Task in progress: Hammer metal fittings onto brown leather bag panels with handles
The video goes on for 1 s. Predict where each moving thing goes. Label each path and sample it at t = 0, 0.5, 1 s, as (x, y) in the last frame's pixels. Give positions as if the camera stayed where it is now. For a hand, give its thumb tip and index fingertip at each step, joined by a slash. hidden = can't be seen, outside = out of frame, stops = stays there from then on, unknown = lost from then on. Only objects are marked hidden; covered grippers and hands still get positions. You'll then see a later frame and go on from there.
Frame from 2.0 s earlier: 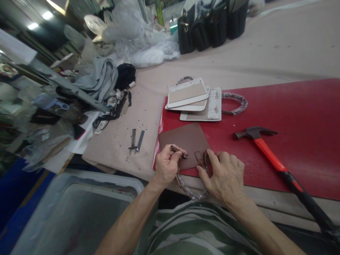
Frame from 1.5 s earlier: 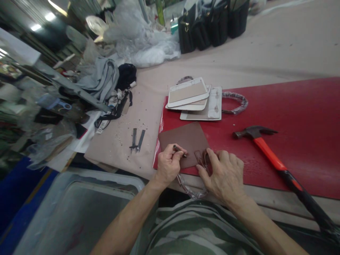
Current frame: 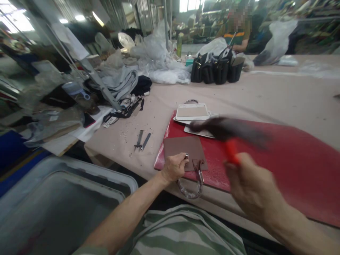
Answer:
claw hammer with red and black handle: (239, 169) (233, 170) (257, 179)
right hand: (232, 162)/(235, 171) (225, 171)/(233, 180) (200, 172)/(201, 158)

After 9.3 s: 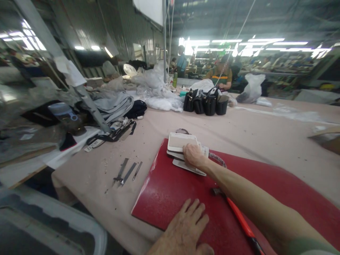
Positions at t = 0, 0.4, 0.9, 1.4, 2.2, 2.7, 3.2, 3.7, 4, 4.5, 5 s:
brown leather bag panel with metal clasp: (181, 143) (181, 143) (182, 144) (186, 137) (172, 204) (161, 230) (179, 195) (181, 204) (183, 196) stops
stack of white-backed bag panels: (186, 161) (186, 161) (186, 161) (186, 161) (186, 161) (186, 161) (186, 161) (186, 161) (186, 161) (189, 150) (188, 148)
left hand: (212, 254)/(210, 217) (213, 254)/(209, 218) (207, 225)/(206, 219) (211, 244)/(209, 216) (162, 214)/(159, 206) (150, 236)/(148, 229) (170, 172)/(175, 166) (173, 208)/(174, 192) (175, 200)/(178, 186) (172, 215)/(176, 197) outside/(175, 232)
right hand: (182, 158)/(184, 152) (181, 148)/(185, 144) (190, 136)/(193, 135) (200, 129)/(202, 132) (201, 183)/(200, 179) (191, 200)/(191, 177) (191, 224)/(203, 202) (195, 234)/(199, 215) (197, 190)/(196, 179) (199, 166)/(193, 157) (193, 215)/(192, 197)

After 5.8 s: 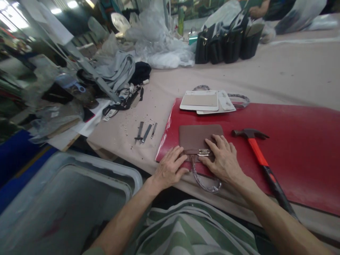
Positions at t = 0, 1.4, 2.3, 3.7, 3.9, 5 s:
flat metal punch with pale band: (140, 131) (140, 131) (140, 130) (172, 148) stops
left hand: (188, 169)/(188, 157) (139, 132)/(137, 131) (141, 134)/(137, 135) (182, 150)/(182, 147) stops
right hand: (203, 154)/(206, 141) (200, 155)/(202, 139) (199, 154)/(202, 138) (196, 158)/(201, 139) stops

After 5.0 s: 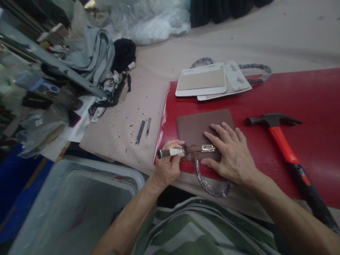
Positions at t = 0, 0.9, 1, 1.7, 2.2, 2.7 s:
brown leather bag panel with metal clasp: (205, 133) (205, 133) (205, 133) (211, 144) (219, 156) (228, 166)
flat metal punch with pale band: (171, 152) (171, 156) (172, 159) (172, 167) (179, 178) (175, 169)
left hand: (182, 152)/(183, 150) (182, 153)/(184, 150) (182, 153)/(183, 151) (183, 164)/(185, 160) (190, 177)/(192, 173) (189, 174)/(191, 169)
right hand: (201, 157)/(205, 134) (202, 156)/(205, 134) (202, 155)/(211, 134) (229, 162)/(242, 145) (234, 206)/(227, 199) (211, 184)/(200, 179)

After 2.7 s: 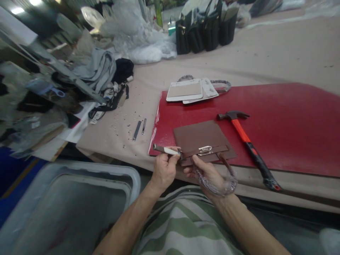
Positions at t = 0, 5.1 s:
brown leather bag panel with metal clasp: (202, 142) (196, 133)
flat metal punch with pale band: (167, 151) (178, 137)
left hand: (177, 154)/(179, 151) (180, 142)/(183, 139)
right hand: (192, 156)/(186, 158) (232, 165)/(232, 166)

